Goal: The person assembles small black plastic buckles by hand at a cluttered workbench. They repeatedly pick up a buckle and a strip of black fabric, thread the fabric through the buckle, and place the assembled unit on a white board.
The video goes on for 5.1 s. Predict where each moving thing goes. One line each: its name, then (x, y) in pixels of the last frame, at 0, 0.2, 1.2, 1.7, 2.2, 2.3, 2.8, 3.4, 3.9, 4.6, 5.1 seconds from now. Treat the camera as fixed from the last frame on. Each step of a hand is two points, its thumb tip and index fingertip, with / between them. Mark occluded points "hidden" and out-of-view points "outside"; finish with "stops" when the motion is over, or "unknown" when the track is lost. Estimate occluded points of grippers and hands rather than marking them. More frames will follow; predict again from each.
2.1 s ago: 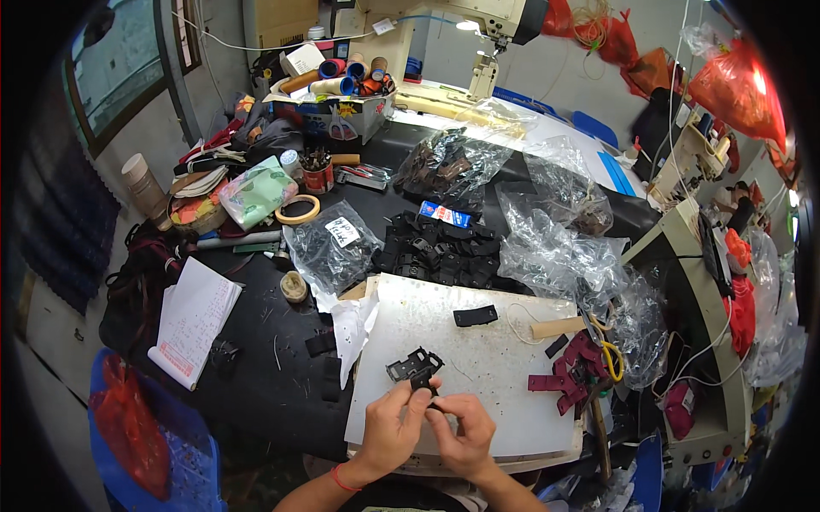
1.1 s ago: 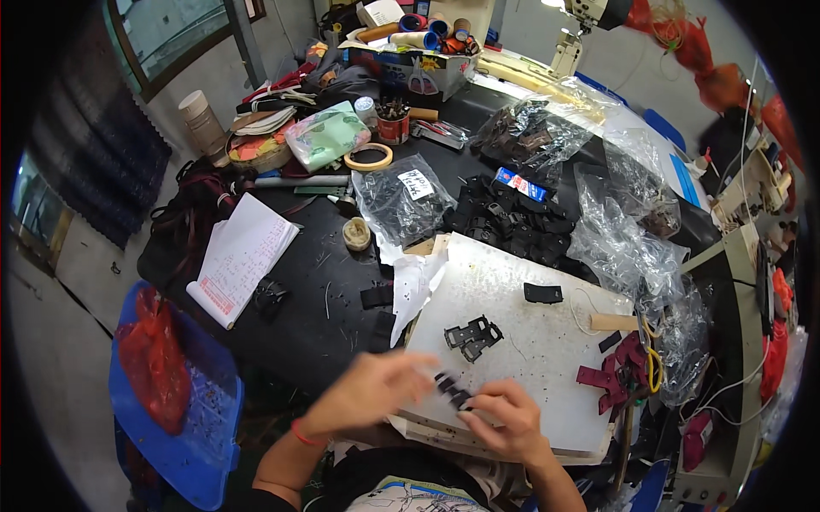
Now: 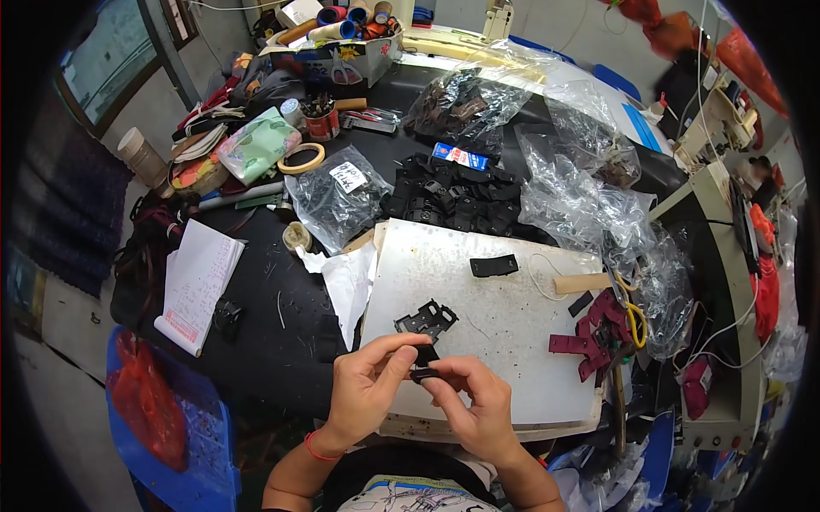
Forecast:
black plastic buckle: (424, 374) (428, 366) (437, 380) (433, 381) (440, 374) (452, 377) (447, 374) hidden hidden hidden (425, 355)
black fabric strip: (424, 355) (429, 357) (439, 373) (428, 376) (438, 370) (445, 381) (430, 371) (425, 366) (443, 370) (434, 381) (440, 371)
left hand: (407, 349)/(419, 336) (410, 357)/(419, 346) (422, 379)/(439, 363) (431, 398)/(437, 364) (434, 392)/(430, 338) (423, 383)/(426, 335) (432, 382)/(434, 373) (432, 374)/(429, 361) (416, 381)/(426, 351) (411, 376)/(428, 359) (407, 375)/(417, 351)
right hand: (426, 385)/(432, 369) (431, 376)/(443, 353) (442, 392)/(453, 374) (441, 387)/(444, 364) (446, 372)/(454, 365) (456, 380)/(459, 370) (448, 374)/(442, 361) (445, 361)/(445, 360) (431, 363)/(445, 356) (434, 374)/(444, 363) (430, 376)/(440, 357)

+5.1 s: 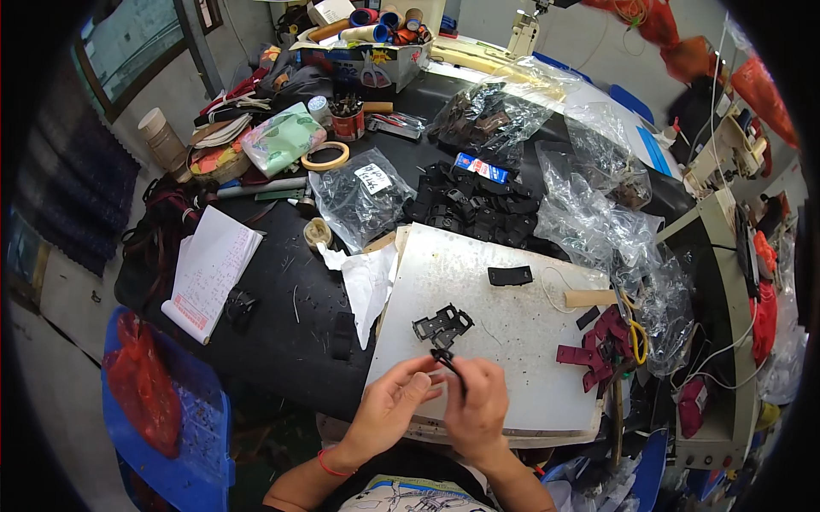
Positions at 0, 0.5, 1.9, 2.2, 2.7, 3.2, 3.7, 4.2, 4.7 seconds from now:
black fabric strip: (455, 372) (438, 369) (446, 384) (436, 375) (433, 369) hidden hidden hidden hidden
black plastic buckle: (434, 321) (434, 321) (434, 321) (434, 321) (434, 321) (434, 321) (426, 349) (412, 374) (431, 359)
left hand: (424, 374)/(433, 352) (425, 370)/(441, 350) (449, 390)/(447, 382) (438, 381)/(437, 372) (438, 376)/(435, 363) (418, 366)/(416, 343) (410, 345)/(409, 364) (415, 355)/(411, 377) (429, 369)/(440, 354)
right hand: (445, 377)/(458, 359) (445, 379)/(458, 356) (460, 376)/(459, 369) (453, 374)/(449, 369) (454, 367)/(455, 367) (465, 306)/(471, 288) (445, 353)/(449, 336) (434, 389)/(440, 373) (439, 396)/(446, 390)

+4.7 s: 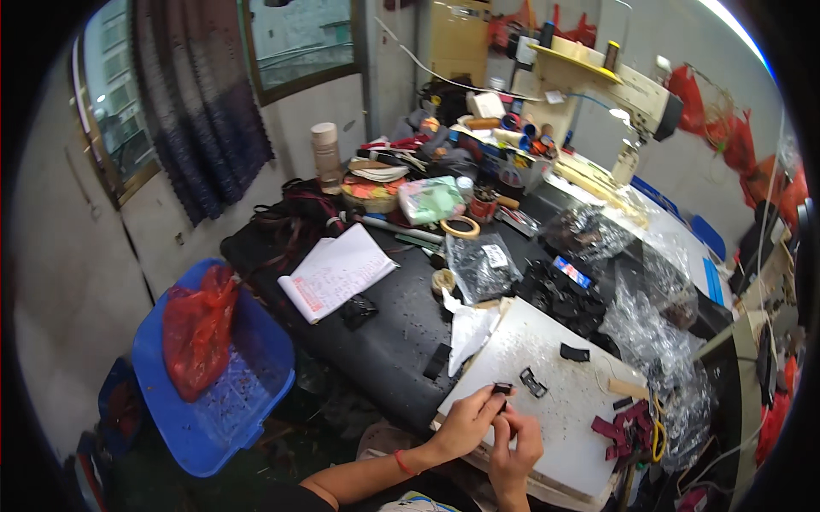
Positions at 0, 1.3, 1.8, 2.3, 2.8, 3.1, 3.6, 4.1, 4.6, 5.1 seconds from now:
black plastic buckle: (502, 392) (555, 394) (504, 393) (515, 391) (517, 405) (511, 405) (518, 413) hidden hidden hidden
black fabric strip: (437, 361) (434, 350) (505, 385) (508, 390) (518, 401) (501, 405) (509, 420) (500, 409) (492, 401) (504, 412)
left hand: (498, 400)/(507, 393) (440, 350)/(433, 338) (497, 375)/(504, 372) (500, 390)/(506, 376) (506, 411)/(516, 391) (507, 415)/(520, 386) (507, 407)/(518, 401) (508, 409)/(512, 407) (500, 408)/(500, 398) (493, 421)/(503, 403)
right hand: (497, 423)/(506, 417) (524, 421)/(535, 410) (506, 401)/(512, 391) (514, 398)/(538, 383) (518, 412)/(534, 401) (515, 406)/(526, 398) (520, 414)/(526, 399) (518, 401)/(519, 397) (513, 395)/(513, 395) (514, 395)/(515, 401)

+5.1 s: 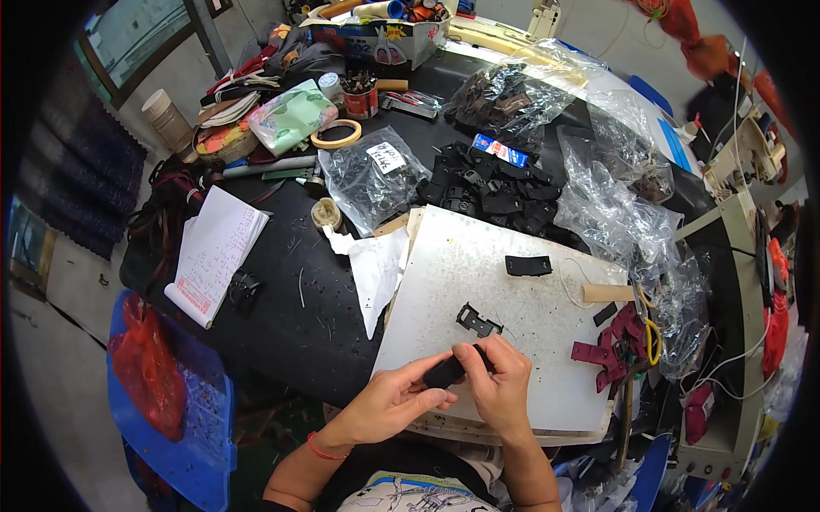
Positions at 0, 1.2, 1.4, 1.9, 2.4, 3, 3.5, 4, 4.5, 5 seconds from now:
black plastic buckle: (479, 321) (479, 321) (479, 321) (498, 320) (443, 372) (437, 366) (449, 354) (429, 390) (447, 384) (537, 354)
black fabric strip: hidden hidden (350, 236) (446, 349) (438, 339) (438, 339) (438, 339) (438, 339) (438, 339) (447, 336)
torn white paper sheet: (377, 265) (356, 257) (350, 272) (320, 283) stops
small round glue jar: (325, 214) (305, 199) stops
left hand: (439, 391)/(448, 356) (353, 229)/(348, 211) (346, 244)/(344, 223) (435, 342)/(433, 324) (460, 363)/(454, 364) (446, 349)/(442, 378) (452, 365)/(460, 353) (424, 375)/(420, 389) (443, 373)/(449, 385) (438, 335)/(447, 317)
right hand: (458, 349)/(462, 354) (524, 281)/(530, 269) (519, 312)/(526, 296) (508, 332)/(518, 313) (466, 368)/(475, 358) (458, 384)/(467, 366) (458, 373)/(466, 357) (445, 398)/(450, 378) (473, 388)/(474, 377) (528, 364)/(535, 353)

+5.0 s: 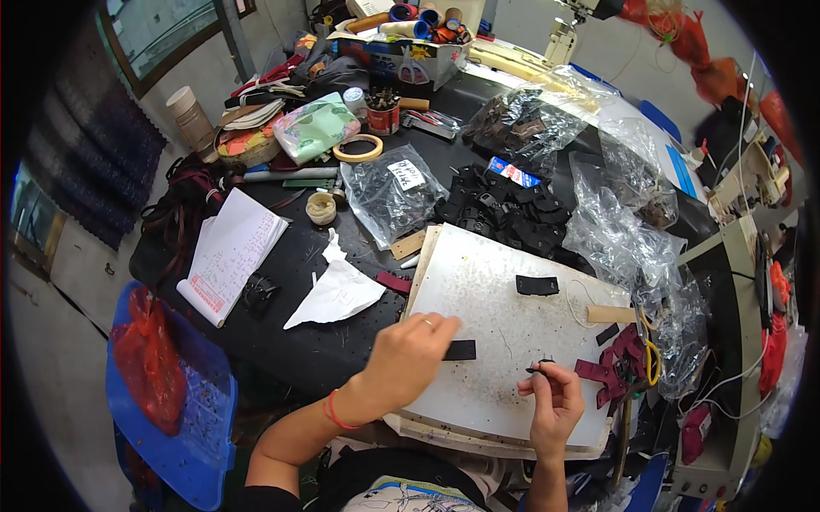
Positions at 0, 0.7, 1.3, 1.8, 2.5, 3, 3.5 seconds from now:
black plastic buckle: (541, 369) (483, 383) (477, 369) (487, 370) (477, 382) stops
black fabric strip: (455, 349) (462, 341) (474, 354) (473, 357) (478, 368) (478, 373) (471, 374)
left hand: (447, 347)/(456, 331) (454, 333)/(459, 318) (461, 360)/(468, 348) (463, 372)/(468, 343) (466, 378)/(479, 361) (471, 388)/(483, 361) (462, 371)/(478, 363)
right hand: (531, 379)/(538, 368) (487, 386)/(493, 377) (480, 370)/(491, 350) (484, 379)/(514, 359) (481, 386)/(493, 373) (481, 383)/(490, 373) (469, 389)/(484, 377)

